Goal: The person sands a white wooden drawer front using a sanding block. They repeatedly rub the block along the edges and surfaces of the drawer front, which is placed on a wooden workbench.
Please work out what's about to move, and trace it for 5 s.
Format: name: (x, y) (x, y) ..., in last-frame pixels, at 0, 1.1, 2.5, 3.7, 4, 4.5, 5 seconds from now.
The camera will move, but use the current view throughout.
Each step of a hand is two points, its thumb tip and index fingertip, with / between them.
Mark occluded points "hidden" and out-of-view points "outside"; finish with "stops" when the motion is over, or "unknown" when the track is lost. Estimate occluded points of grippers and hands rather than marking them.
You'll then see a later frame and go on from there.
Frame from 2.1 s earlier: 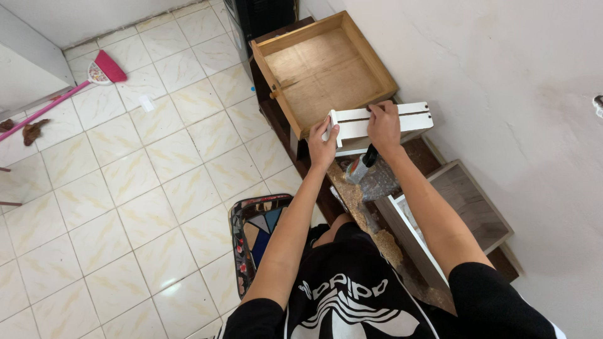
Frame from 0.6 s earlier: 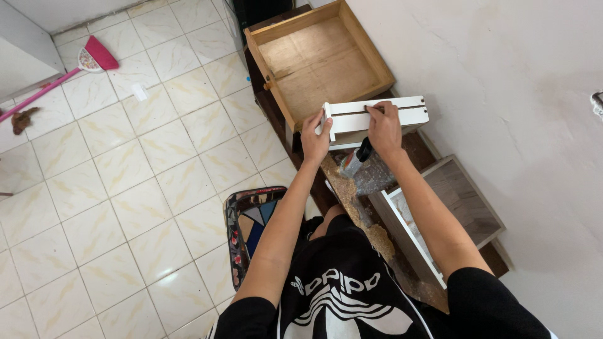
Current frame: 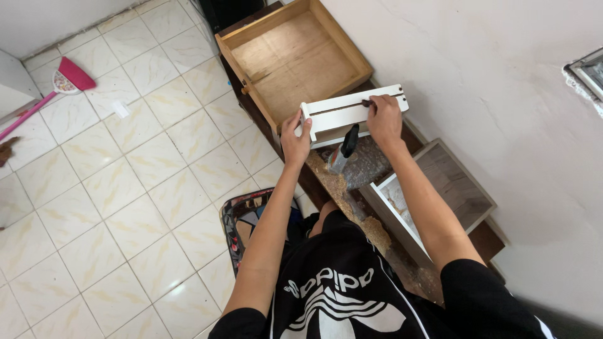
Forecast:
small dark sanding block: (367, 103) (412, 104) (380, 103) (362, 92) (355, 116) (349, 96) (381, 96)
right hand: (373, 105)/(371, 98) (418, 111)/(413, 104) (388, 109)/(380, 106) (368, 99)/(365, 89) (369, 121)/(360, 115) (357, 104)/(351, 95) (389, 101)/(384, 92)

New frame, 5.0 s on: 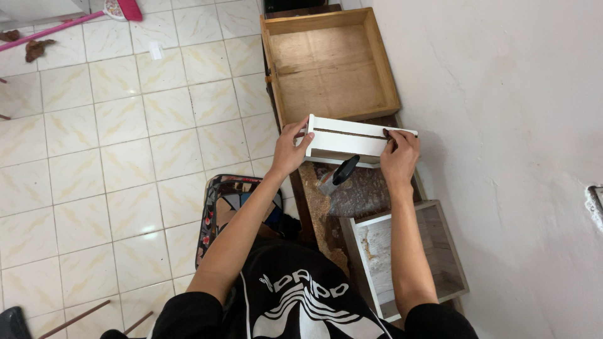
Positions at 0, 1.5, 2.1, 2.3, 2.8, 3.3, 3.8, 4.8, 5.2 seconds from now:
small dark sanding block: (386, 134) (362, 125) (321, 135) (348, 124) (313, 136) (356, 119) (351, 145) (355, 134) (314, 116)
right hand: (392, 141)/(391, 130) (365, 134)/(363, 124) (331, 142)/(323, 133) (354, 131)/(350, 121) (324, 145)/(315, 137) (359, 125)/(357, 117) (358, 155)/(350, 148) (361, 146)/(358, 138) (319, 132)/(314, 120)

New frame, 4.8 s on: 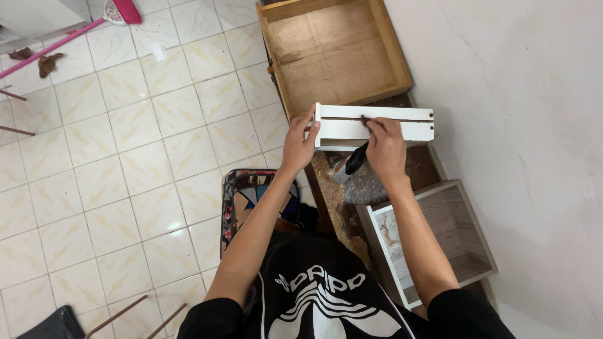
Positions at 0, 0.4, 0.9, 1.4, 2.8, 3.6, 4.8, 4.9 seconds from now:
small dark sanding block: (365, 120) (320, 105) (368, 111) (332, 130) (344, 127) (337, 131) (350, 103) (331, 116)
right hand: (372, 132)/(368, 124) (327, 122)/(320, 110) (371, 122)/(368, 111) (345, 139)/(337, 130) (355, 140)/(348, 130) (352, 142)/(343, 131) (357, 116)/(352, 104) (345, 126)/(339, 116)

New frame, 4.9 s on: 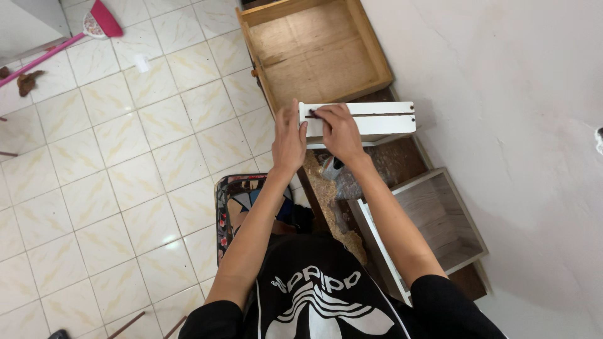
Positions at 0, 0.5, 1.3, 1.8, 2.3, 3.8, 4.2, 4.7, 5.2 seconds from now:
small dark sanding block: (313, 113) (393, 100) (400, 100) (403, 114) (361, 114) (341, 109) (383, 110) (336, 118) (356, 99)
left hand: (305, 123)/(296, 101) (331, 123)/(313, 92) (340, 137)/(318, 102) (340, 137)/(319, 101) (338, 137)/(317, 103) (298, 115)/(294, 100) (304, 112)/(293, 108) (305, 113)/(299, 110) (305, 114)/(300, 108)
right hand: (328, 121)/(320, 112) (399, 108)/(397, 99) (403, 109)/(403, 98) (406, 126)/(405, 116) (372, 124)/(365, 116) (349, 117)/(343, 109) (389, 120)/(384, 111) (347, 124)/(340, 117) (360, 105)/(357, 96)

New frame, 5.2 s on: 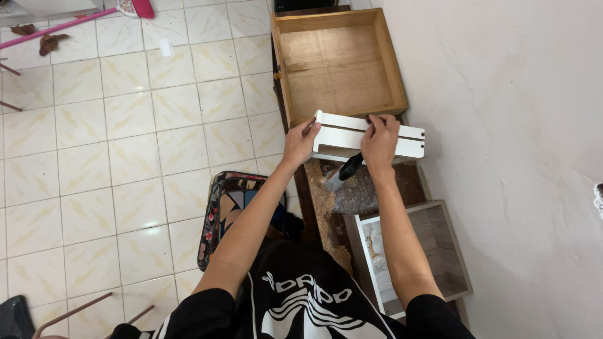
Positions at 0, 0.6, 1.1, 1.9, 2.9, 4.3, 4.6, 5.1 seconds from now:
small dark sanding block: (369, 120) (379, 122) (339, 129) (327, 138) (388, 130) (401, 139) (376, 125) (401, 140)
right hand: (373, 126)/(371, 117) (381, 129)/(381, 120) (346, 137)/(341, 129) (337, 147)/(330, 138) (394, 136)/(391, 128) (404, 147)/(402, 140) (379, 134)/(378, 125) (403, 149)/(404, 142)

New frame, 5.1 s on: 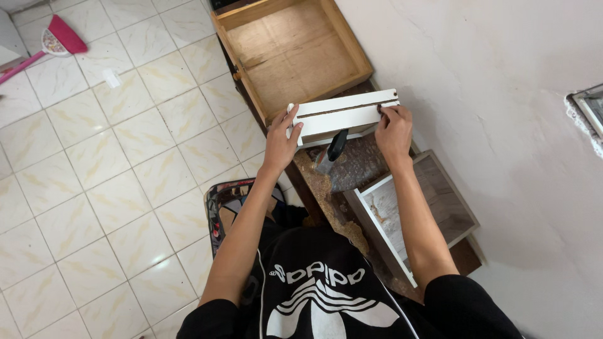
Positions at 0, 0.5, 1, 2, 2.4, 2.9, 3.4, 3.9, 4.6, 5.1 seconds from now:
small white wooden drawer: (345, 117) (344, 119) (342, 120) (347, 122) (337, 117) (353, 97) (350, 90) (341, 79) (348, 89) (346, 86)
small dark sanding block: (380, 108) (332, 118) (366, 101) (345, 106) (373, 95) (359, 83) (335, 64) (350, 64) (332, 60) (337, 64)
left hand: (301, 123)/(298, 106) (303, 130)/(295, 107) (302, 132)/(288, 106) (307, 130)/(292, 104) (304, 128)/(299, 105) (323, 92)/(323, 75) (321, 69)/(324, 69) (316, 62)/(324, 70) (324, 71)/(332, 78) (323, 71)/(331, 77)
right hand: (384, 117)/(383, 110) (341, 128)/(335, 120) (369, 110)/(366, 102) (354, 114)/(348, 106) (377, 102)/(375, 95) (364, 97)/(362, 87) (337, 77)/(337, 67) (348, 74)/(349, 65) (331, 68)/(332, 60) (338, 72)/(339, 64)

